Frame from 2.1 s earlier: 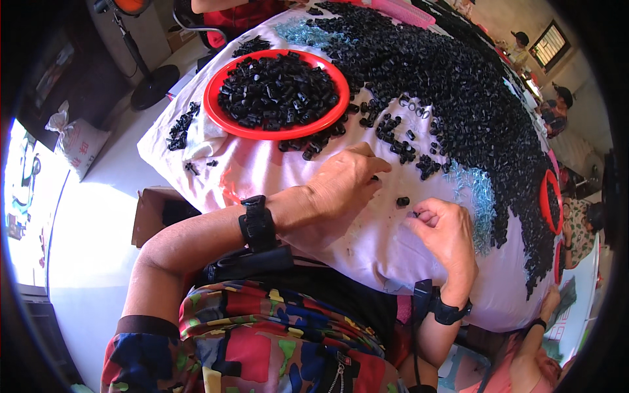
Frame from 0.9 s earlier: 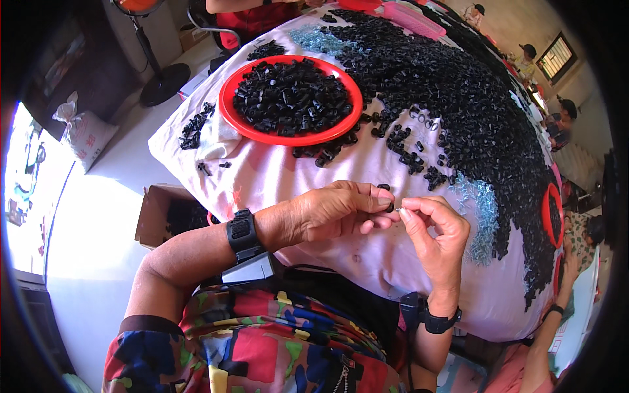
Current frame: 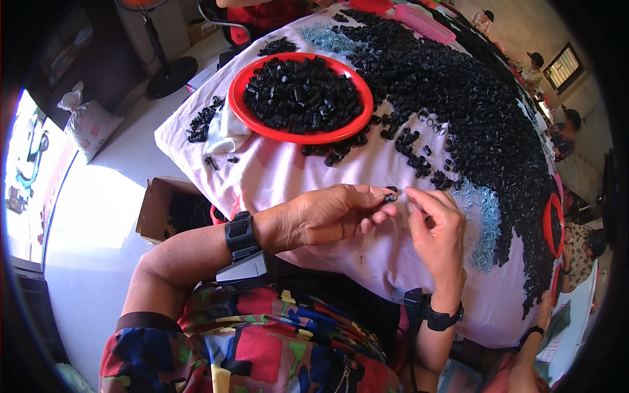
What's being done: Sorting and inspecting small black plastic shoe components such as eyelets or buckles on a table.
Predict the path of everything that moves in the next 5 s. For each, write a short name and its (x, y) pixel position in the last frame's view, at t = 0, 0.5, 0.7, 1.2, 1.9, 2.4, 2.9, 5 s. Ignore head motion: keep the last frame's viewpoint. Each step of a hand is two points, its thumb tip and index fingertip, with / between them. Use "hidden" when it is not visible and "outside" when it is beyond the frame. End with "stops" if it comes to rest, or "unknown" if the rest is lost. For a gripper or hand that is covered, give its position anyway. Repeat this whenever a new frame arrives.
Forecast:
black plastic barrel piece: (390, 198) (391, 202) (391, 205) (389, 203) (393, 213) (393, 211) (392, 213) (386, 212)
small black plastic plunger: hidden hidden hidden (426, 218) (402, 208) (399, 208) (397, 210) hidden
left hand: (377, 189)/(390, 196) (381, 198)/(393, 204) (381, 198)/(393, 205) (380, 200)/(392, 200) (382, 212)/(396, 210) (387, 214)/(395, 209) (389, 216)/(395, 211) (383, 219)/(381, 216)
right hand: (415, 204)/(412, 190) (402, 210)/(400, 197) (403, 211)/(400, 196) (428, 222)/(431, 215) (403, 214)/(404, 201) (406, 212)/(405, 200) (403, 214)/(402, 200) (393, 221)/(392, 204)

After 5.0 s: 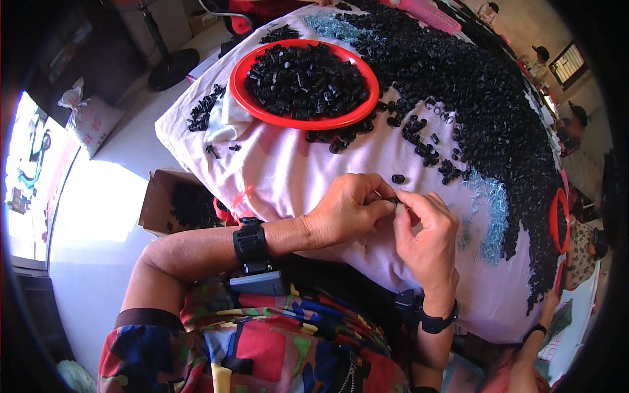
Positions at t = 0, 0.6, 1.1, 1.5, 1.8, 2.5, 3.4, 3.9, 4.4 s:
left hand: (391, 209)/(389, 205) (398, 200)/(395, 204) (395, 189)/(400, 202) (395, 201)/(398, 215) (397, 195)/(402, 215) (392, 193)/(402, 209) (401, 198)/(405, 206) (311, 56)/(314, 60) (393, 220)/(409, 176)
right hand: (401, 211)/(401, 193) (392, 214)/(402, 182) (396, 209)/(406, 179) (395, 210)/(400, 187) (398, 207)/(403, 181) (396, 207)/(402, 182) (393, 208)/(400, 177) (436, 204)/(439, 192) (452, 198)/(454, 177)

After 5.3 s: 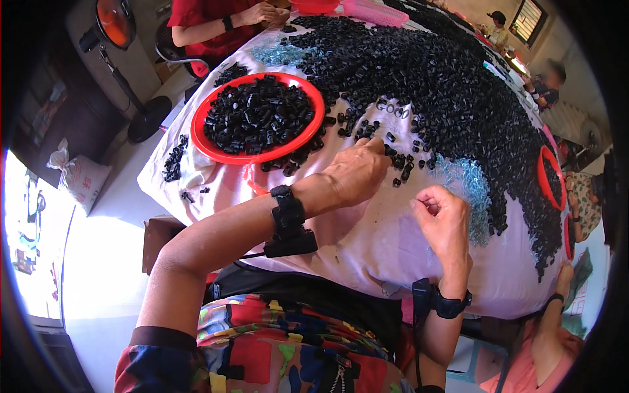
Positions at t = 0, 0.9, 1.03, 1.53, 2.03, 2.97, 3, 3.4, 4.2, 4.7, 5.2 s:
small black plastic plunger: hidden (384, 172) (384, 172) (384, 172) (384, 172) (384, 172) (384, 172) (384, 172) (384, 172) (378, 186) (371, 200)
left hand: (380, 171)/(387, 162) (373, 166)/(377, 154) (374, 172)/(380, 163) (360, 211)/(375, 200) (356, 204)/(363, 198) (351, 205)/(362, 204) (349, 206)/(361, 205) (351, 210)/(365, 207) (343, 207)/(359, 203) stops
right hand: (415, 202)/(419, 201) (407, 198)/(408, 189) (406, 197)/(405, 188) (383, 205)/(383, 194) (375, 211)/(374, 202) (372, 212)/(368, 200) (371, 213)/(367, 200) (369, 211)/(366, 203) (395, 194)/(389, 183) (396, 180)/(393, 173) (377, 207)/(373, 190)

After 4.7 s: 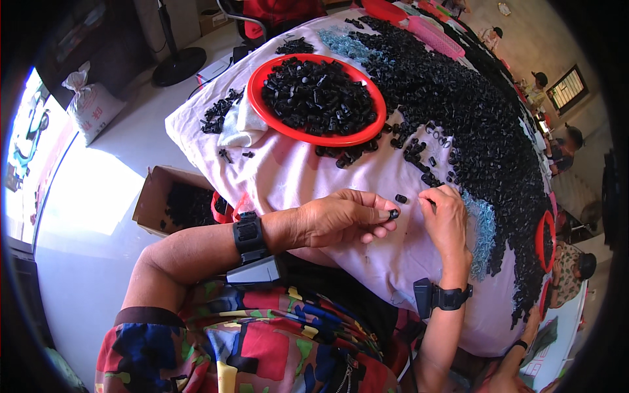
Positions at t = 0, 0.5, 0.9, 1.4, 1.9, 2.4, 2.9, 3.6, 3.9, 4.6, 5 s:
black plastic barrel piece: (393, 214) (394, 215) (395, 216) (393, 216) (391, 221) (390, 226) (387, 230) (393, 216) (394, 215) stops
small black plastic plunger: (415, 202) (407, 213) (402, 216) hidden hidden hidden hidden hidden hidden hidden hidden
left hand: (382, 213)/(395, 213) (383, 214)/(397, 212) (385, 214)/(399, 213) (384, 215)/(393, 213) (385, 220)/(390, 218) (386, 228)/(389, 226) (383, 234)/(383, 231) (389, 219)/(387, 220) (390, 213)/(391, 220) (389, 215)/(395, 229) (396, 216)/(399, 230)
right hand: (424, 200)/(424, 193) (409, 220)/(410, 204) (399, 222)/(403, 206) (403, 221)/(404, 207) (402, 225)/(401, 214) (401, 230)/(402, 222) (398, 233)/(397, 229) (389, 232)/(398, 202) (385, 229)/(398, 199) stops

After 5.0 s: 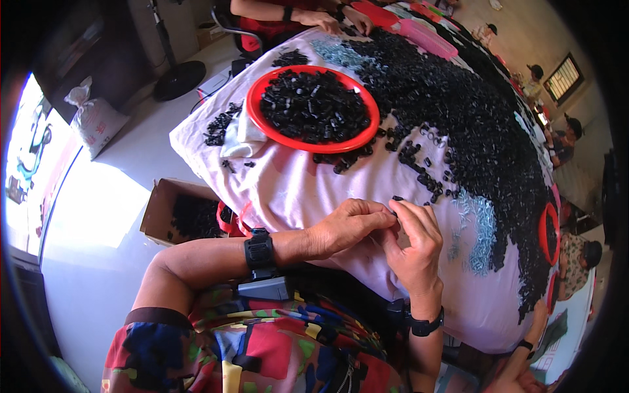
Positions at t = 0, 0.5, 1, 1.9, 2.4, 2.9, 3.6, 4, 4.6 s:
left hand: (392, 216)/(397, 231) (390, 214)/(397, 231) (387, 219)/(392, 239) (388, 221)/(391, 228) (394, 220)/(393, 236) (396, 227)/(393, 234) (297, 135)/(295, 144) (215, 166)/(219, 183) (210, 205)/(217, 213)
right hand: (386, 227)/(392, 202) (382, 228)/(393, 199) (386, 230)/(390, 210) (386, 232)/(392, 208) (388, 232)/(400, 204) (387, 230)/(395, 201) (444, 301)/(448, 295) (406, 343)/(405, 341) (354, 332)/(350, 329)

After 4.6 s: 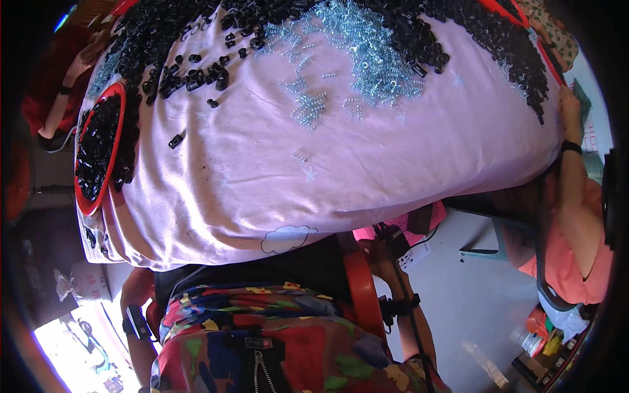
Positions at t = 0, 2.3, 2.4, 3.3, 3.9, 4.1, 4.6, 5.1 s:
left hand: (146, 264)/(158, 261) (183, 287)/(189, 283) (189, 290)/(193, 283) (178, 268)/(185, 265) unknown
right hand: (350, 249)/(347, 246) outside outside (426, 131)/(428, 139) (384, 211)/(384, 218) (390, 228)/(389, 233) (345, 159)/(351, 147) (316, 104)/(319, 83)

